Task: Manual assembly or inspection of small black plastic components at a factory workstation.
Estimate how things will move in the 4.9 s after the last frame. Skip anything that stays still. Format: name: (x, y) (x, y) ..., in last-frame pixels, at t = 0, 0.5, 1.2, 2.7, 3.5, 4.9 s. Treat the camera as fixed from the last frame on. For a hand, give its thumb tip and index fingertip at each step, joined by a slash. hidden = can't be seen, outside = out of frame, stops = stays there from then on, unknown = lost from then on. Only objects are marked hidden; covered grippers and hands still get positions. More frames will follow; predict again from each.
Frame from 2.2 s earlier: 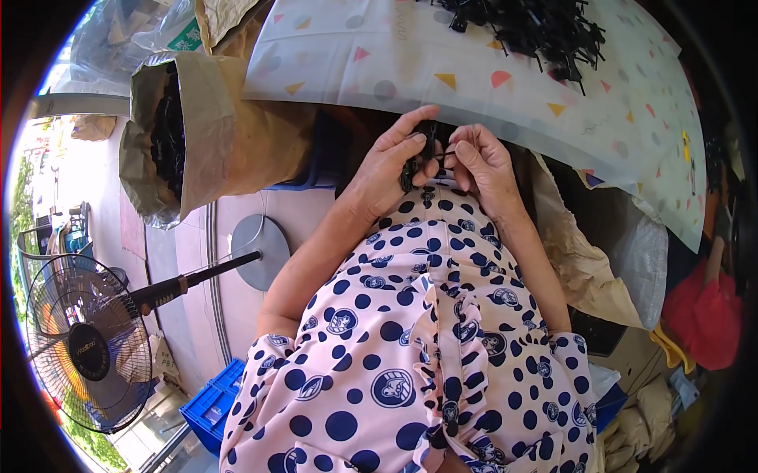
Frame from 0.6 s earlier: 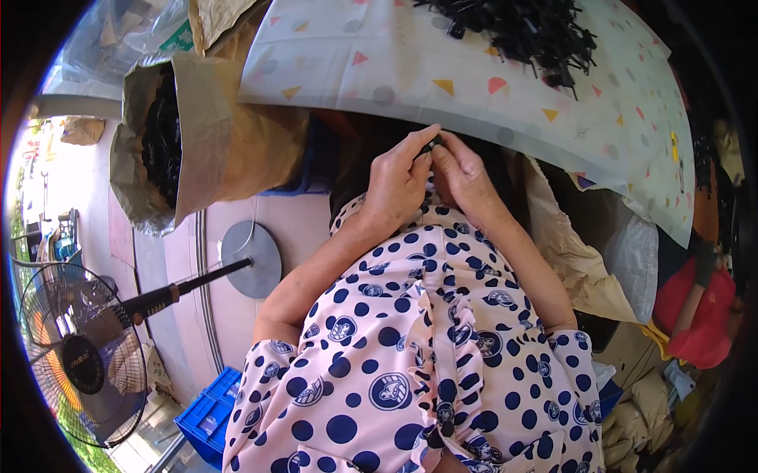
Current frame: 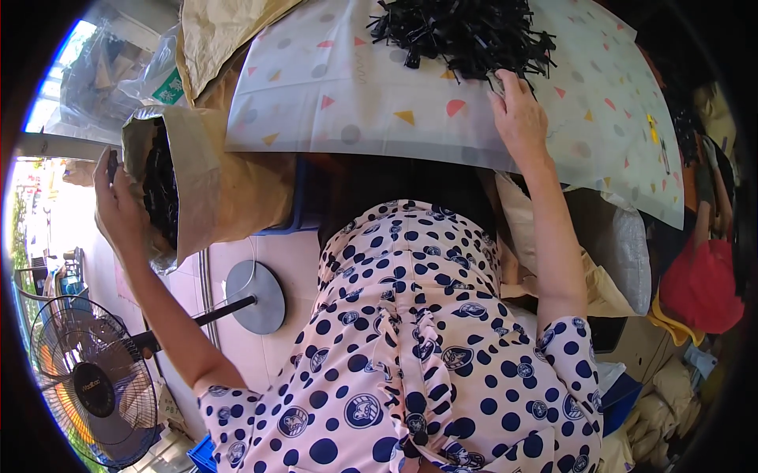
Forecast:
black plastic part: hidden (473, 87) (409, 171) (397, 169) (413, 171) hidden
small metal trimming blade: (457, 117) (499, 75) (429, 150) (415, 184) (425, 176) (533, 81)
left hand: (121, 169)/(114, 150) (276, 134)/(262, 99) (424, 183)/(421, 159) (389, 167)/(401, 144) (412, 186)/(419, 157) (240, 144)/(239, 120)
right hand: (493, 95)/(499, 78) (483, 84)/(479, 89) (414, 164)/(420, 168) (425, 175)/(418, 173) (433, 173)/(416, 166) (524, 90)/(527, 103)

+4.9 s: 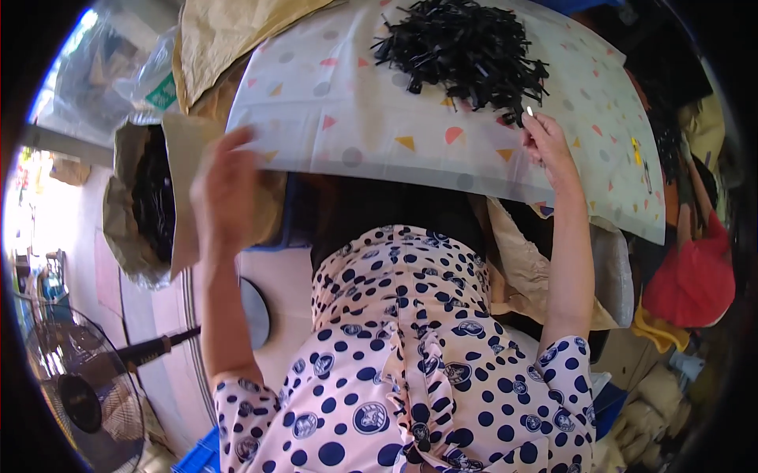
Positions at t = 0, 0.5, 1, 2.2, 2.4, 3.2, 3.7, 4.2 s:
black plastic part: (510, 117) (418, 202) (425, 201) (393, 187) (398, 192) (411, 206) (399, 203) (140, 162)
small metal trimming blade: (529, 112) (490, 150) (434, 201) (425, 195) (422, 201) (421, 206) (407, 202) hidden
left hand: (245, 156)/(245, 130) (398, 181)/(429, 189) (424, 211)/(426, 190) (395, 195)/(393, 169) (393, 196)/(399, 173) (413, 222)/(418, 196) (403, 214)/(400, 195) (151, 164)/(137, 148)
right hand: (521, 120)/(522, 132) (441, 201)/(426, 184) (436, 204)/(430, 182) (423, 198)/(416, 189) (429, 195)/(423, 191) (425, 209)/(420, 218) (409, 207)/(401, 207) (514, 127)/(514, 108)

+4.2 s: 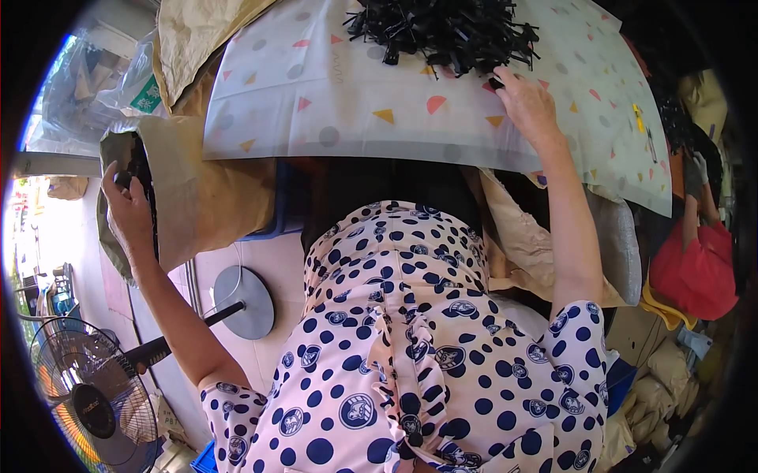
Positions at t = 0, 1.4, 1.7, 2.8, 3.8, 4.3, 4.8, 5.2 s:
black plastic part: (496, 83) (361, 185) (362, 189) (357, 181) (367, 175) (371, 176) (107, 205) hidden
black plastic part: hidden hidden hidden hidden hidden hidden (439, 63) (441, 81)
small metal trimming blade: hidden hidden (377, 186) (385, 187) (380, 175) (407, 134) (432, 99) (450, 73)
left hand: (135, 177)/(120, 165) (383, 197)/(374, 164) (379, 198)/(374, 178) (357, 180)/(364, 152) (375, 185)/(377, 158) (372, 187)/(377, 161) (109, 205)/(98, 189) (356, 111)/(365, 102)
right hand: (501, 91)/(500, 71) (384, 174)/(377, 177) (382, 189)/(379, 194) (392, 178)/(387, 178) (385, 173)/(370, 170) (378, 176)/(365, 169) (436, 76)/(449, 76) (438, 79)/(437, 91)

